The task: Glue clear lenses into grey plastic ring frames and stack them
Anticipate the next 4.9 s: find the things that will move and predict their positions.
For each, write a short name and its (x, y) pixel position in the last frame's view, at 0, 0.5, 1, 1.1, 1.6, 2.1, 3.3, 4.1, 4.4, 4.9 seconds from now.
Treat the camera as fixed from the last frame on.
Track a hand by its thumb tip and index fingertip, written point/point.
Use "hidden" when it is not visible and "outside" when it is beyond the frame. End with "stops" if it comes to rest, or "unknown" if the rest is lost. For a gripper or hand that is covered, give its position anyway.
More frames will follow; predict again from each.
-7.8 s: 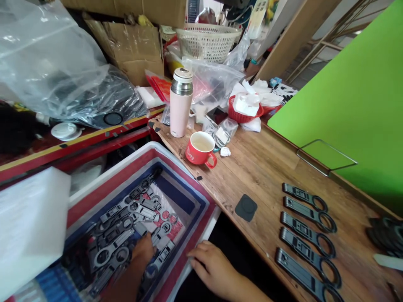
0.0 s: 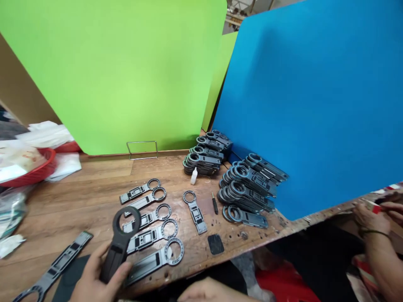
grey plastic ring frame: (118, 247) (108, 264) (148, 262) (146, 266) (136, 286) outside outside (103, 273) (48, 250) (54, 254)
grey plastic ring frame: (55, 270) (55, 270) (55, 270) (55, 270) (55, 270) (37, 287) (62, 274) stops
orange and black screwdriver: (196, 250) (215, 215) (210, 216) stops
left hand: (126, 254)/(112, 242) (109, 264)/(112, 253) (147, 279)/(149, 268) (141, 275)/(150, 265) (132, 294)/(154, 258) outside outside/(84, 279) (102, 295)/(108, 272) (49, 255)/(56, 245) (86, 256)/(97, 244)
right hand: outside (222, 230)/(219, 214) (154, 291)/(149, 269) (156, 286)/(148, 280) (146, 294)/(148, 291) (71, 261)/(50, 266) outside (126, 273)/(123, 274) (190, 216)/(191, 209) (187, 223)/(185, 210)

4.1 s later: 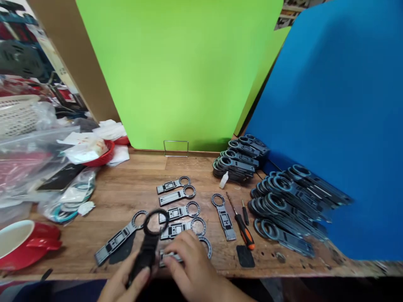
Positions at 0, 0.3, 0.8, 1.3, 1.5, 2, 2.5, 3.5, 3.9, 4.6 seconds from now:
grey plastic ring frame: (147, 249) (108, 219) (113, 224) stops
grey plastic ring frame: (224, 216) (222, 214) (219, 215) (148, 256) (138, 248) (157, 243) (143, 240) (137, 249) (143, 255) (141, 250)
left hand: (147, 267)/(148, 249) (109, 223)/(112, 217) (134, 232)/(140, 224) (143, 249)/(147, 246) (138, 245)/(145, 241) (159, 259)/(160, 240) (146, 234)/(149, 233) (147, 259)/(145, 256) (151, 255)/(148, 285) (150, 263)/(144, 256)
right hand: (167, 255)/(164, 256) (218, 219)/(219, 212) (217, 226)/(214, 212) (156, 283)/(159, 279) outside/(153, 299) (178, 250)/(174, 244) (217, 241)/(214, 246) (156, 249)/(148, 250) (153, 246)/(147, 252) (157, 251)/(152, 258)

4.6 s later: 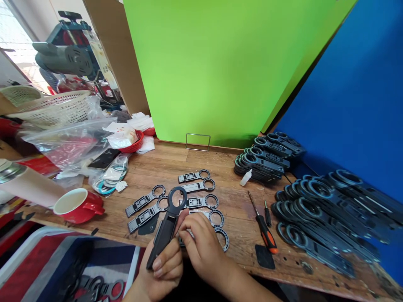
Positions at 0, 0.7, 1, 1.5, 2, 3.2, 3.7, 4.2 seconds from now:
grey plastic ring frame: (167, 226) (171, 236) (171, 238) (171, 232) (171, 235) (161, 223) (143, 189) (145, 191)
left hand: (176, 238)/(173, 230) (166, 223)/(176, 215) (165, 219)/(174, 216) (165, 220)/(174, 213) (166, 220)/(174, 214) (160, 210)/(171, 210) (151, 186)/(149, 179) (179, 201)/(178, 188)
right hand: (184, 229)/(179, 234) (179, 232)/(176, 234) (172, 254)/(172, 255) (180, 231)/(177, 230) (176, 244)/(173, 247) (173, 285)/(174, 290) unknown

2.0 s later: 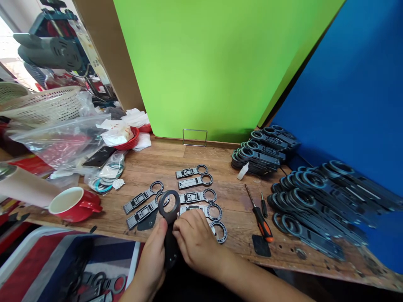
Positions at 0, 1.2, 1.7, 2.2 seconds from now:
grey plastic ring frame: (169, 229) (159, 218) (141, 186) (142, 187)
left hand: (164, 215)/(173, 209) (158, 205)/(169, 205) (148, 182)/(146, 176) (177, 196)/(175, 183)
right hand: (175, 238)/(172, 240) (173, 277)/(174, 281) unknown

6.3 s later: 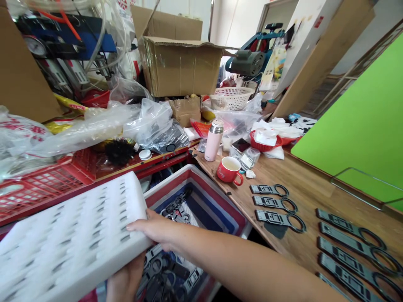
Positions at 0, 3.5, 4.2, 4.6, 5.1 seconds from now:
white foam tray of lenses: (71, 240) (348, 191) (322, 185) (330, 184) (335, 178)
left hand: (117, 236)/(126, 222) (301, 214)/(289, 202) (302, 214)/(286, 203) (301, 214)/(289, 200) (298, 213)/(288, 197)
right hand: (126, 232)/(136, 215) outside/(394, 207) (393, 203)/(368, 196) (401, 209)/(373, 198) outside/(380, 197)

